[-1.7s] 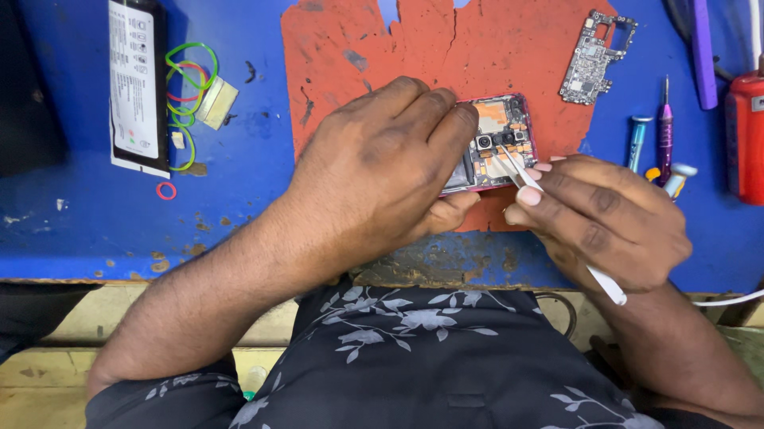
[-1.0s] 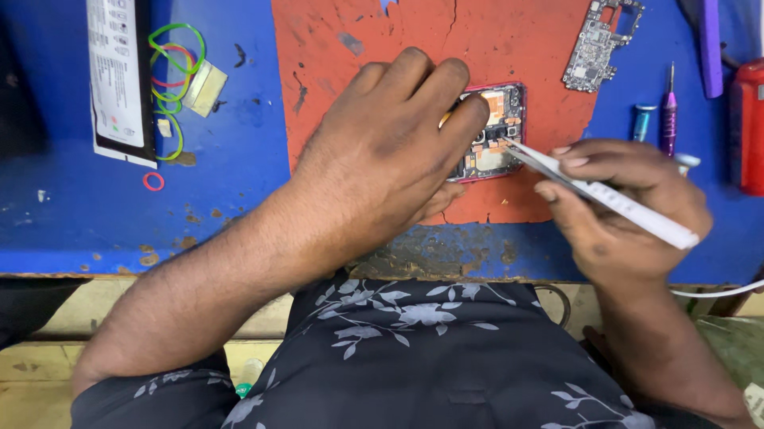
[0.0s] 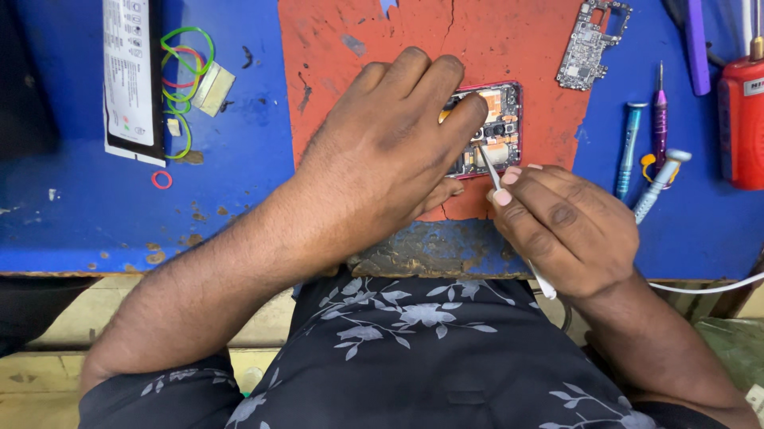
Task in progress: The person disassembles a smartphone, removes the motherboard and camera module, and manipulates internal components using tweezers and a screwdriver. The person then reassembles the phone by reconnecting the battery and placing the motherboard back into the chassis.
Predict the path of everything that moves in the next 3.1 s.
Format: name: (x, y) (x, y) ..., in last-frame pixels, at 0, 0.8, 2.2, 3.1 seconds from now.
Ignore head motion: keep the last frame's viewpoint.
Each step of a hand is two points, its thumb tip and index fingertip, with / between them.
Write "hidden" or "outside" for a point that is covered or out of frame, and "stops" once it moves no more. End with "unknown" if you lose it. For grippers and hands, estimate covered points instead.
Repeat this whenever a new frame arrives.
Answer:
red smartphone with open back: (448, 135) (426, 140) (456, 132) (456, 132)
metal tweezers: (516, 222) (639, 195) (622, 111) (615, 101)
phone camera module: (489, 131) (489, 127) (497, 114) (500, 122)
left hand: (455, 190)/(471, 106) (484, 199)/(503, 102) (501, 126)/(498, 97) (504, 135)/(501, 103)
right hand: (488, 192)/(502, 191) (571, 167)/(604, 160) (541, 118)/(557, 69) (542, 117)/(588, 70)

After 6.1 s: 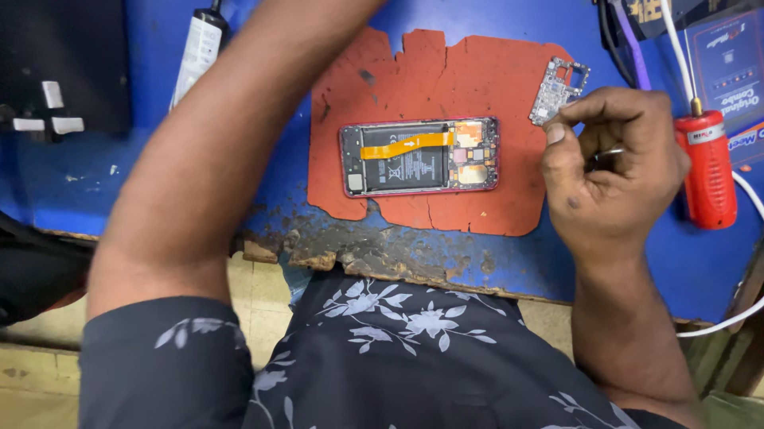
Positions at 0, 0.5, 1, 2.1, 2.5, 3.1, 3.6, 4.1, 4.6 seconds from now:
red smartphone with open back: (419, 156) (423, 155) (427, 155) (519, 115) (526, 119) (522, 127) (521, 123) (520, 123) (523, 130)
metal tweezers: (606, 154) (640, 165) (584, 176) (655, 153) (661, 156) (649, 154) (620, 157) (606, 164) (614, 141)
right hand: (564, 121)/(583, 121) (631, 128)/(625, 132) (598, 116)/(594, 133) (558, 133)/(617, 100) (574, 129)/(613, 116) (566, 121)/(593, 120) (563, 125)/(580, 113) (553, 128)/(569, 113) (551, 130)/(576, 126)

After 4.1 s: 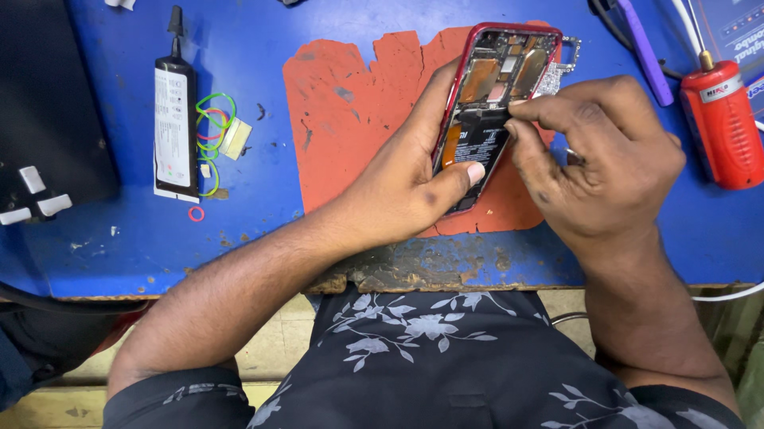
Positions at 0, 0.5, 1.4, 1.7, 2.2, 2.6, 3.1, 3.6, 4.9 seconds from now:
red smartphone with open back: (492, 117) (497, 123) (486, 120) (470, 125) (451, 135) (450, 127) (459, 126) (449, 134) (462, 168)
metal tweezers: (575, 155) (581, 128) (590, 177) (587, 196) (656, 110) (623, 134) (624, 138) (604, 108) (624, 133)
left hand: (471, 169)/(477, 65) (475, 170)/(489, 75) (476, 162)/(476, 74) (483, 135)/(475, 77) (475, 130)/(463, 95) (473, 127)/(460, 91) (476, 131)/(465, 98) (471, 133)/(465, 95) (487, 156)/(491, 116)
right hand: (517, 122)/(526, 107) (515, 124)/(539, 118) (522, 130)/(529, 115) (531, 152)/(545, 143) (617, 120)/(639, 120) (578, 131)/(624, 127) (572, 129)/(607, 128) (580, 116)/(613, 95) (570, 127)/(617, 119)

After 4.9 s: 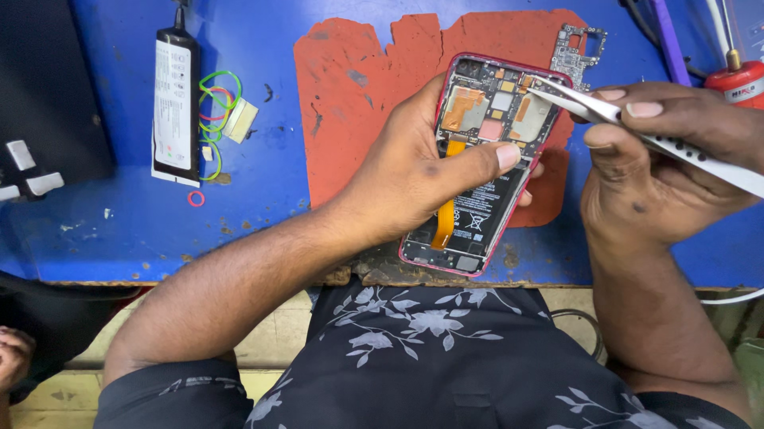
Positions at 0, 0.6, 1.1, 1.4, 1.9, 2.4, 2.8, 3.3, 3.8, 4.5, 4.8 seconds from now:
red smartphone with open back: (481, 164) (483, 165) (479, 164) (479, 160) (480, 162) (481, 162) (477, 161) (474, 159) (480, 178) (478, 183) (476, 184)
metal tweezers: (651, 133) (652, 109) (642, 108) (657, 111) (649, 123) (649, 115) (643, 122) (657, 107) (615, 167) (619, 170) (605, 175)
left hand: (509, 152)/(514, 111) (512, 155)/(518, 112) (508, 154)/(513, 110) (506, 150)/(508, 107) (508, 152)/(509, 108) (506, 152)/(510, 111) (505, 152)/(509, 108) (500, 153)/(501, 109) (508, 166)/(516, 124) (509, 175)/(521, 132) (510, 174)/(523, 130)
right hand: (594, 125)/(644, 118) (628, 114)/(656, 98) (630, 123)/(658, 96) (624, 116)/(662, 101) (600, 114)/(646, 112) (611, 118)/(652, 102) (595, 112)/(630, 119) (638, 123)/(672, 109) (565, 145)/(597, 153) (557, 151)/(589, 158) (553, 157)/(574, 166)

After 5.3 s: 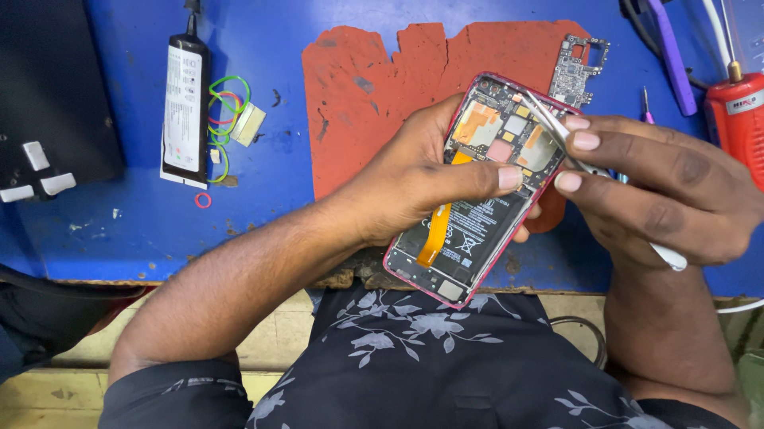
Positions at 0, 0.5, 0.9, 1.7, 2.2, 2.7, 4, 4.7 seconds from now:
red smartphone with open back: (481, 187) (467, 177) (448, 141) (448, 146) (320, 170) (154, 152) (104, 164) (85, 178)
metal tweezers: (605, 179) (721, 119) (508, 145) hidden hidden hidden hidden hidden
left hand: (514, 175)/(529, 131) (472, 167)/(501, 129) (447, 120)/(461, 70) (164, 228)/(115, 221) outside outside outside outside
right hand: (559, 175)/(571, 171) (660, 100)/(675, 66) (502, 144)/(520, 98) (462, 180)/(447, 133) (332, 195)/(312, 148) (141, 158)/(147, 134) (95, 171)/(117, 158) (72, 197)/(74, 152)

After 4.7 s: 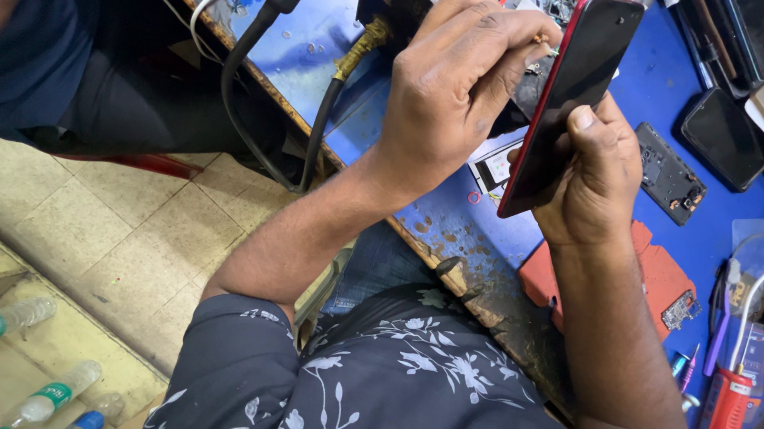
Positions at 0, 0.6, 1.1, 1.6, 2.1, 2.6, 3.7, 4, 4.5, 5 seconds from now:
red smartphone with open back: (569, 105) (582, 111) (626, 132) (637, 273) (607, 283) (652, 287) (675, 299) (697, 293) (631, 248) (627, 253)
small metallic phone part: (550, 50) (547, 53) (575, 142) (592, 196) (604, 231) hidden hidden hidden hidden hidden
left hand: (543, 47)/(545, 30) (542, 57)/(538, 44) (559, 62)/(584, 31) (634, 222)/(648, 215) (602, 230)/(608, 229) (649, 235)/(650, 236) (634, 167)/(638, 162) (692, 187)/(707, 168) (661, 208)/(643, 248) (655, 253)/(643, 251)
right hand: (582, 112)/(559, 84) (580, 126)/(582, 97) (622, 149)/(631, 115) (623, 275)/(643, 277) (599, 291)/(622, 295) (651, 291)/(659, 271) (679, 303)/(687, 288) (691, 299)/(703, 285) (657, 293)/(681, 287) (596, 310)/(620, 291)

